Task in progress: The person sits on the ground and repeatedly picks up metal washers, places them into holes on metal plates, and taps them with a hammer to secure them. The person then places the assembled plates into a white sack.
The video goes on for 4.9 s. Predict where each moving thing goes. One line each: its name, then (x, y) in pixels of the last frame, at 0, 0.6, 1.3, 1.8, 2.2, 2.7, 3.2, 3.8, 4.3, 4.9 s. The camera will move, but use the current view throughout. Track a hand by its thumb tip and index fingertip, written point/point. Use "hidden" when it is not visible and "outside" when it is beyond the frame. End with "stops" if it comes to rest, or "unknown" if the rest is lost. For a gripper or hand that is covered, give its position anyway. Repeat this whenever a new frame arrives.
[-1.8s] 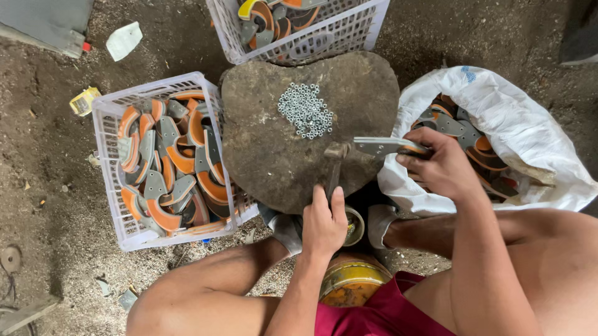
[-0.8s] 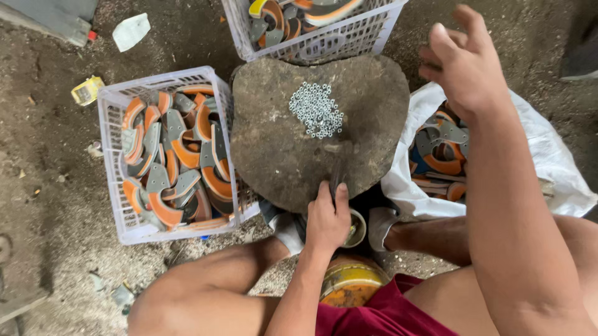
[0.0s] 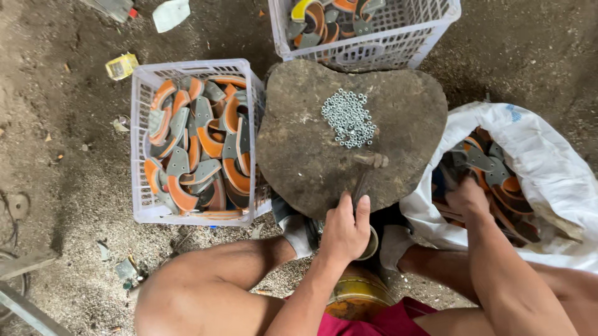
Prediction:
hammer: (365, 175) (372, 176) (387, 174) stops
curved grey and orange metal plate: (455, 170) (432, 162) (421, 159) (424, 163) (423, 166) (423, 166) (423, 166) (423, 166) (419, 163) (419, 163)
small metal washer: hidden hidden hidden hidden hidden (373, 120) (399, 126) (409, 142) (418, 156) (418, 156)
left hand: (364, 195)/(357, 193) (374, 201)/(364, 197) (385, 199)/(366, 198) stops
right hand: (448, 190)/(463, 175) (433, 164)/(437, 156) (415, 173)/(415, 167) (422, 186)/(420, 173) (426, 155)/(435, 152) (379, 125)/(375, 116) (401, 131)/(402, 124) (411, 142)/(411, 133) (424, 165)/(422, 155) (422, 163)/(420, 154)

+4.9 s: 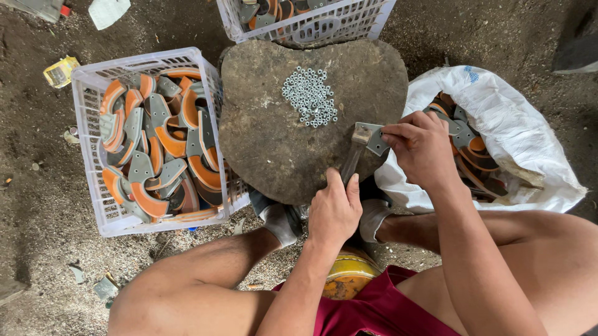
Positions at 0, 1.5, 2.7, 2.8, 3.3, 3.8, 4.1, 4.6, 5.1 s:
hammer: (355, 152) (373, 143) (355, 151) (353, 154) stops
curved grey and orange metal plate: (382, 139) (395, 138) (391, 133) (389, 135) (377, 141) stops
small metal washer: hidden hidden hidden hidden (327, 93) (376, 145) stops
left hand: (356, 176)/(338, 179) (373, 169)/(355, 167) (356, 177)/(337, 174) (355, 178)/(335, 175) (351, 178)/(335, 180) stops
right hand: (386, 139)/(384, 130) (400, 142)/(407, 129) (399, 140)/(405, 129) (397, 137)/(404, 118) (332, 97)/(332, 89) (384, 152)/(382, 143) (383, 153)/(379, 143) (382, 154)/(378, 145) (384, 155)/(376, 146)

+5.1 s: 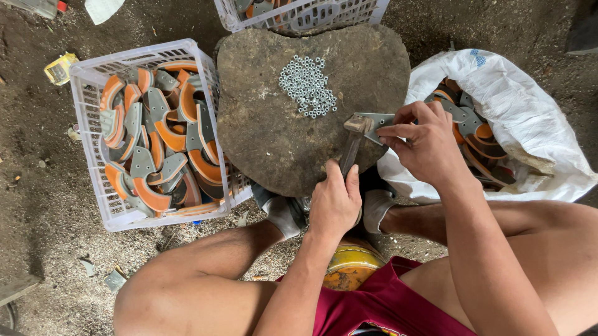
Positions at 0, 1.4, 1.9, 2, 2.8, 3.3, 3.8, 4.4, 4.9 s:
hammer: (352, 144) (375, 150) (377, 151) (367, 148) stops
curved grey and orange metal plate: (383, 126) (399, 122) (401, 124) (402, 126) (382, 128) stops
small metal washer: hidden hidden hidden hidden (332, 97) (350, 104) (359, 115) (357, 120) (355, 120)
left hand: (356, 168)/(340, 171) (371, 174)/(351, 170) (372, 175)/(354, 169) (364, 174)/(347, 170) (363, 177)/(346, 180) stops
right hand: (389, 144)/(380, 136) (405, 130)/(410, 122) (407, 132)/(412, 119) (406, 132)/(413, 119) (336, 100)/(337, 89) (355, 106)/(356, 100) (363, 115)/(361, 108) (361, 121)/(368, 113) (359, 119)/(366, 111)

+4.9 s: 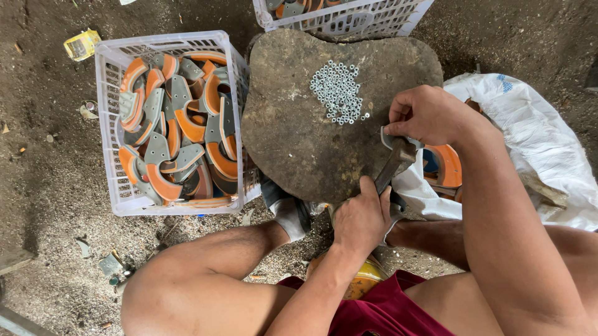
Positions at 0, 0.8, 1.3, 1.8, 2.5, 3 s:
hammer: (393, 162) (394, 162) (394, 162) (393, 163) (397, 160) (393, 146)
curved grey and orange metal plate: (426, 147) (426, 147) (426, 147) (425, 138) (438, 142) (439, 140)
left hand: (387, 191)/(369, 195) (387, 191)/(372, 197) (387, 190)/(371, 195) (386, 189)/(368, 189) (397, 194)/(384, 179) (394, 188)/(379, 178)
right hand: (389, 132)/(397, 124) (391, 132)/(397, 125) (392, 134)/(398, 126) (428, 138)/(438, 133) (426, 148)/(430, 138) (427, 148)/(434, 138)

